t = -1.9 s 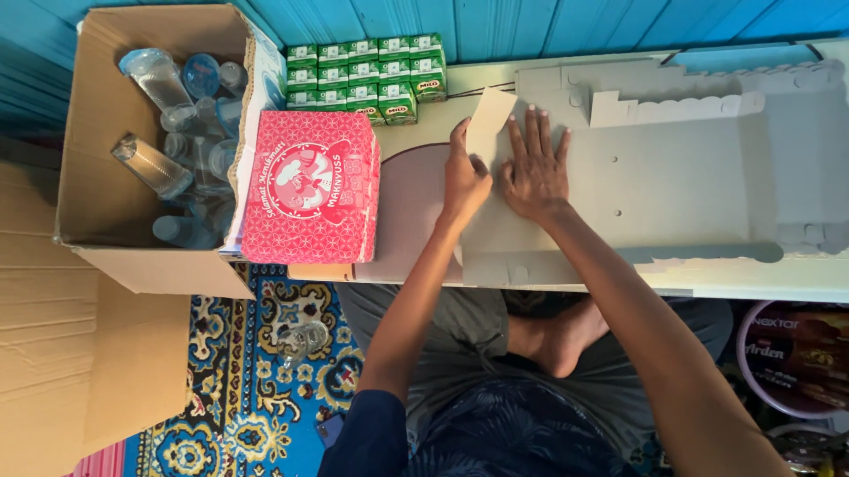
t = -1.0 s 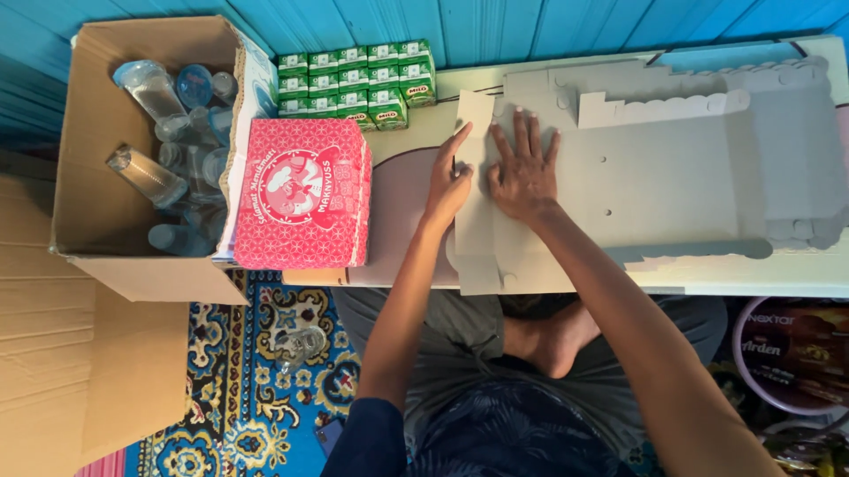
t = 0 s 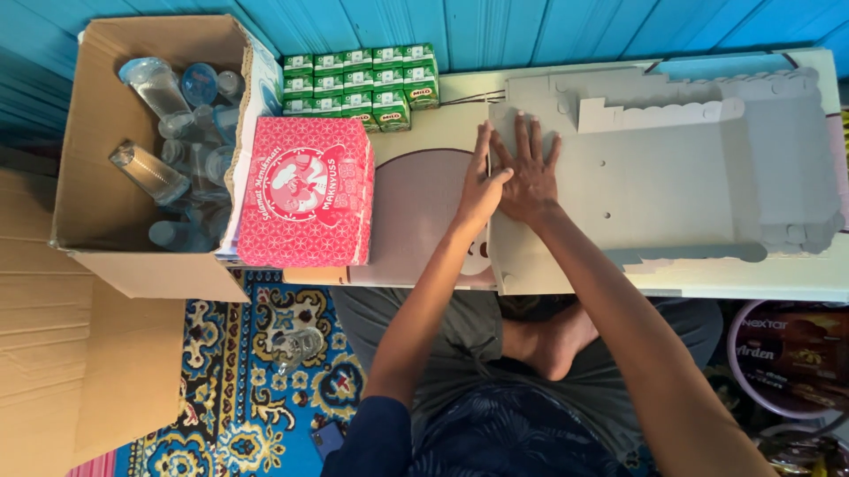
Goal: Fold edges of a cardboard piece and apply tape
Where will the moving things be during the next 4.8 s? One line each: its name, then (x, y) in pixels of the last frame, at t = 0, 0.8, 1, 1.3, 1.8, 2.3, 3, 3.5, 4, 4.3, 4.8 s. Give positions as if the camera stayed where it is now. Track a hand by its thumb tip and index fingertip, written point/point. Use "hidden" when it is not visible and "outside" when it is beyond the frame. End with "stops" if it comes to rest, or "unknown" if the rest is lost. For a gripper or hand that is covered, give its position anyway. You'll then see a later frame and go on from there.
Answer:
left hand: (513, 170)/(487, 120) (482, 211)/(462, 168) (484, 242)/(465, 197) (484, 238)/(462, 192) (512, 237)/(487, 189) (496, 232)/(478, 191) (485, 243)/(461, 212) (522, 247)/(497, 209) (506, 249)/(486, 215) (511, 248)/(496, 213) (506, 262)/(496, 274)
right hand: (493, 168)/(487, 130) (494, 166)/(490, 129) (495, 169)/(491, 131) (511, 156)/(511, 122) (499, 192)/(502, 151) (499, 191)/(501, 151) (505, 189)/(510, 149) (501, 212)/(505, 171) (502, 207)/(506, 172) (502, 207)/(508, 171) (500, 222)/(506, 184)

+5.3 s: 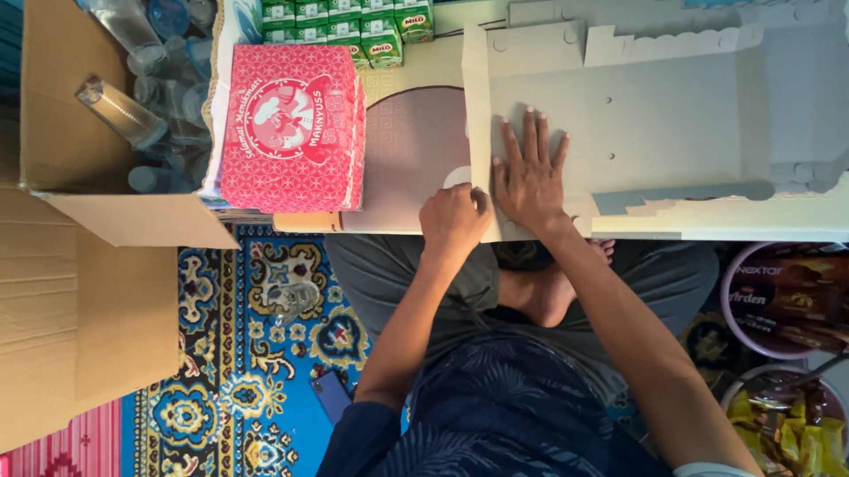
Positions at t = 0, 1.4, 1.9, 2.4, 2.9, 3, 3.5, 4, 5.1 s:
unfolded cardboard box blank, grey with pink-patterned outside: (617, 129) (612, 119) (616, 118) (612, 120) (614, 120) (613, 121) (614, 122) (612, 124) (635, 127)
left hand: (480, 194)/(473, 211) (533, 110)/(501, 56) (484, 121)/(451, 80) (509, 103)/(497, 60) (459, 141)/(452, 103) (463, 149)/(454, 112) (532, 206)/(505, 149) (475, 216)/(457, 182) (519, 173)/(483, 142)
right hand: (494, 164)/(502, 122) (500, 111)/(496, 65) (492, 108)/(489, 65) (500, 110)/(496, 68) (491, 106)/(489, 66) (492, 106)/(489, 67) (497, 112)/(494, 74) (511, 92)/(515, 61) (509, 172)/(524, 131)

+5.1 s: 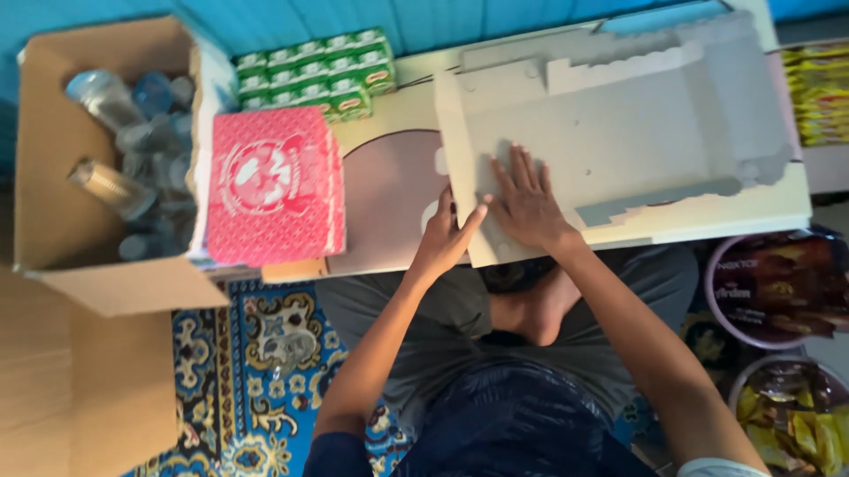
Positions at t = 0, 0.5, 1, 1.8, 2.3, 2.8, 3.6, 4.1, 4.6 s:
unfolded cardboard box blank, grey with pink-patterned outside: (589, 147) (639, 115) (679, 106) (652, 110) stops
left hand: (488, 201)/(454, 176) (560, 233)/(530, 189) (566, 242)/(568, 227) (517, 199)/(533, 185) (517, 179)/(535, 171) (496, 178)/(513, 176) (512, 197)/(532, 191) (524, 192)/(546, 175) (510, 176)/(532, 169)
right hand: (484, 201)/(492, 161) (562, 269)/(568, 213) (609, 260)/(607, 236) (586, 254)/(595, 232) (617, 236)/(613, 218) (597, 261)/(600, 231) (587, 254)/(591, 227) (607, 221)/(602, 210) (584, 250)/(589, 221)

